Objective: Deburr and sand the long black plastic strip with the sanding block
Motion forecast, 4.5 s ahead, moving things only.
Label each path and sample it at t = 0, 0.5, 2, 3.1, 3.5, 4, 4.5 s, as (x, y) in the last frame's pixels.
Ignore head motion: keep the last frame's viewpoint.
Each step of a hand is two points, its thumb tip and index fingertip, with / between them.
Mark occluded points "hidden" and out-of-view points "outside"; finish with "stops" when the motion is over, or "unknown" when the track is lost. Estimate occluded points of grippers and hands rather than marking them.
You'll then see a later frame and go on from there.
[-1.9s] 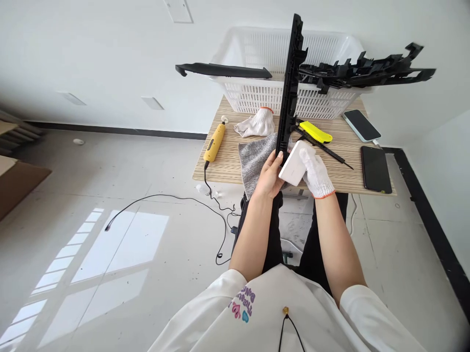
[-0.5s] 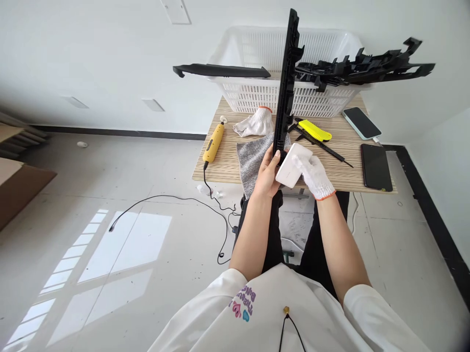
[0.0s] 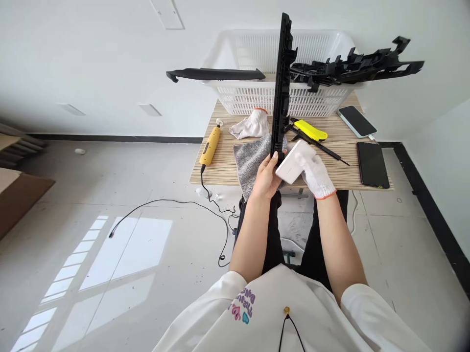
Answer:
long black plastic strip: (281, 87) (277, 88) (276, 85) (273, 85) (273, 84) (272, 83) (273, 89)
gray and white sanding block: (294, 162) (307, 145) (290, 150) (288, 155) (285, 160) (289, 155) (290, 157)
right hand: (296, 151)/(290, 149) (317, 142)/(294, 151) (288, 163)/(286, 147) (286, 166)/(284, 152) (284, 168)/(282, 157) (288, 163)/(284, 152) (290, 163)/(287, 154)

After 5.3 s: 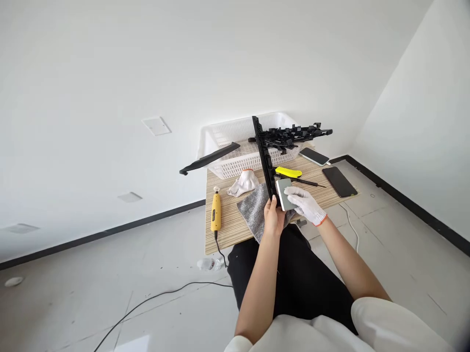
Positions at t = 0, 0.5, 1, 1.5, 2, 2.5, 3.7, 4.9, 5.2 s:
long black plastic strip: (265, 160) (259, 162) (259, 161) (251, 162) (252, 162) (254, 163) (252, 158) stops
gray and white sanding block: (286, 194) (284, 197) (284, 194) (283, 193) (283, 193) (284, 194) (276, 195) (275, 198) (277, 193)
left hand: (276, 194)/(278, 194) (273, 198)/(275, 198) (274, 197)/(274, 197) (272, 198)/(272, 195) (273, 198)/(273, 196) (275, 198)/(275, 194) (267, 195)/(269, 195) (266, 199)/(269, 196) (266, 199)/(268, 197)
right hand: (287, 197)/(285, 193) (285, 203)/(281, 202) (286, 200)/(279, 196) (286, 199)/(280, 197) (286, 199)/(280, 197) (287, 198)/(280, 194) (278, 199)/(272, 196) stops

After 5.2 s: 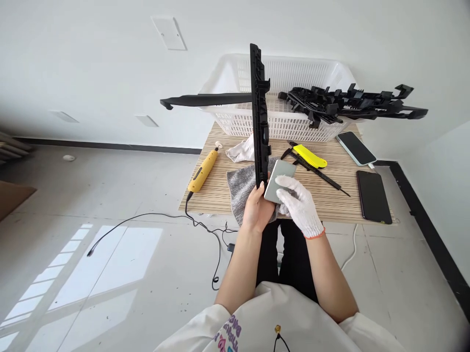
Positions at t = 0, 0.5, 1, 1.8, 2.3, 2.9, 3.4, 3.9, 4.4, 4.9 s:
long black plastic strip: (260, 119) (260, 119) (261, 118) (261, 118) (262, 122) (256, 157) hidden (129, 229) (300, 165) (294, 112)
gray and white sanding block: (280, 182) (278, 185) (274, 194) (275, 189) (273, 195) (297, 179) (289, 179) (328, 205) stops
yellow rotary tool: (203, 171) (203, 171) (203, 171) (203, 171) (203, 171) (203, 171) (204, 170) (204, 169) (205, 168) (209, 159)
left hand: (263, 183)/(268, 182) (263, 183)/(269, 181) (264, 183)/(269, 181) (264, 183)/(268, 182) (264, 182)/(270, 182) (251, 135)/(267, 141) unknown
right hand: (277, 194)/(274, 184) (276, 197)/(271, 187) (274, 200)/(270, 190) (276, 201)/(271, 193) (274, 202)/(271, 195) (303, 181)/(299, 172) (287, 184)/(294, 165) (288, 248)/(284, 211) (351, 226)/(345, 215) (337, 172)/(342, 163)

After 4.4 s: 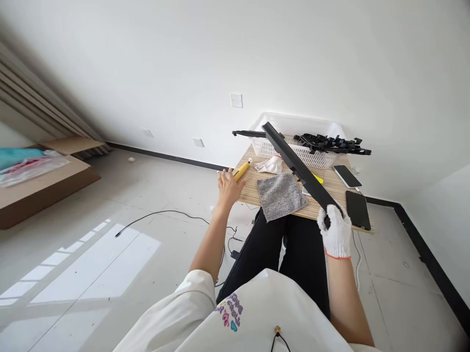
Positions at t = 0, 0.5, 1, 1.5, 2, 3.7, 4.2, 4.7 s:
long black plastic strip: (300, 169) (297, 142) (301, 110) (297, 111) (298, 109) hidden hidden (309, 125)
yellow rotary tool: (240, 172) (244, 166) (242, 113) (255, 122) (283, 135) (250, 126) (248, 130) (245, 133)
left hand: (246, 180)/(232, 170) (245, 171)/(244, 175) (244, 119)/(242, 122) (257, 127)/(254, 129) (285, 142)/(282, 142) (253, 133)/(249, 138) unknown
right hand: (327, 205)/(325, 203) (316, 169)/(321, 167) (321, 123)/(325, 130) (313, 123)/(318, 125) (316, 123)/(322, 130) unknown

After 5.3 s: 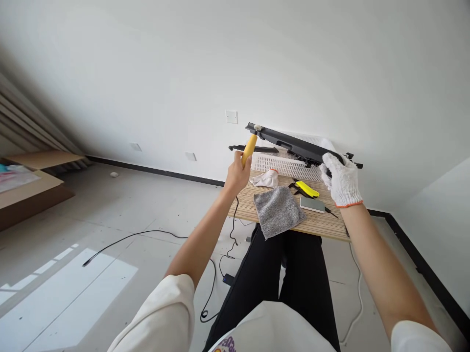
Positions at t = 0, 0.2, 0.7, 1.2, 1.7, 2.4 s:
long black plastic strip: (295, 145) (294, 142) (284, 131) (300, 142) (300, 147) (303, 145)
yellow rotary tool: (248, 153) (257, 156) (296, 172) (256, 149) (265, 158) (266, 152)
left hand: (250, 157)/(248, 157) (259, 163)/(258, 162) (293, 181)/(290, 176) (258, 157)/(256, 155) (265, 166)/(264, 162) (266, 162)/(264, 158)
right hand: (323, 154)/(326, 160) (318, 150)/(321, 155) (329, 141)/(312, 147) (341, 147)/(329, 155) (337, 151)/(327, 159) (341, 155)/(326, 161)

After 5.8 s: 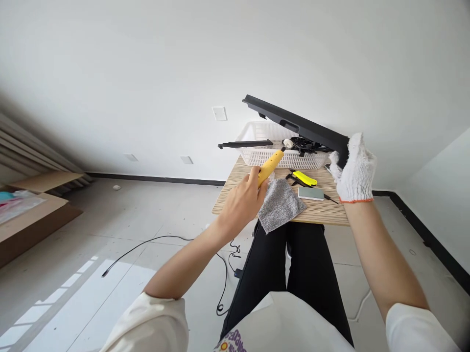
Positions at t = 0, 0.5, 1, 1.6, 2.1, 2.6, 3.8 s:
long black plastic strip: (297, 122) (289, 129) (294, 135) (291, 140) (291, 140) (286, 143) (293, 153)
yellow rotary tool: (267, 169) (271, 168) (265, 165) (262, 161) (262, 161) (265, 170) (234, 166)
left hand: (267, 180)/(263, 174) (270, 179)/(267, 171) (262, 178)/(259, 172) (262, 173)/(259, 166) (263, 175)/(260, 168) (263, 180)/(261, 175) (234, 175)/(230, 173)
right hand: (357, 130)/(347, 149) (345, 137)/(333, 155) (346, 143)/(336, 160) (345, 143)/(332, 161) (342, 143)/(329, 161) (338, 143)/(326, 162) (334, 156)/(337, 176)

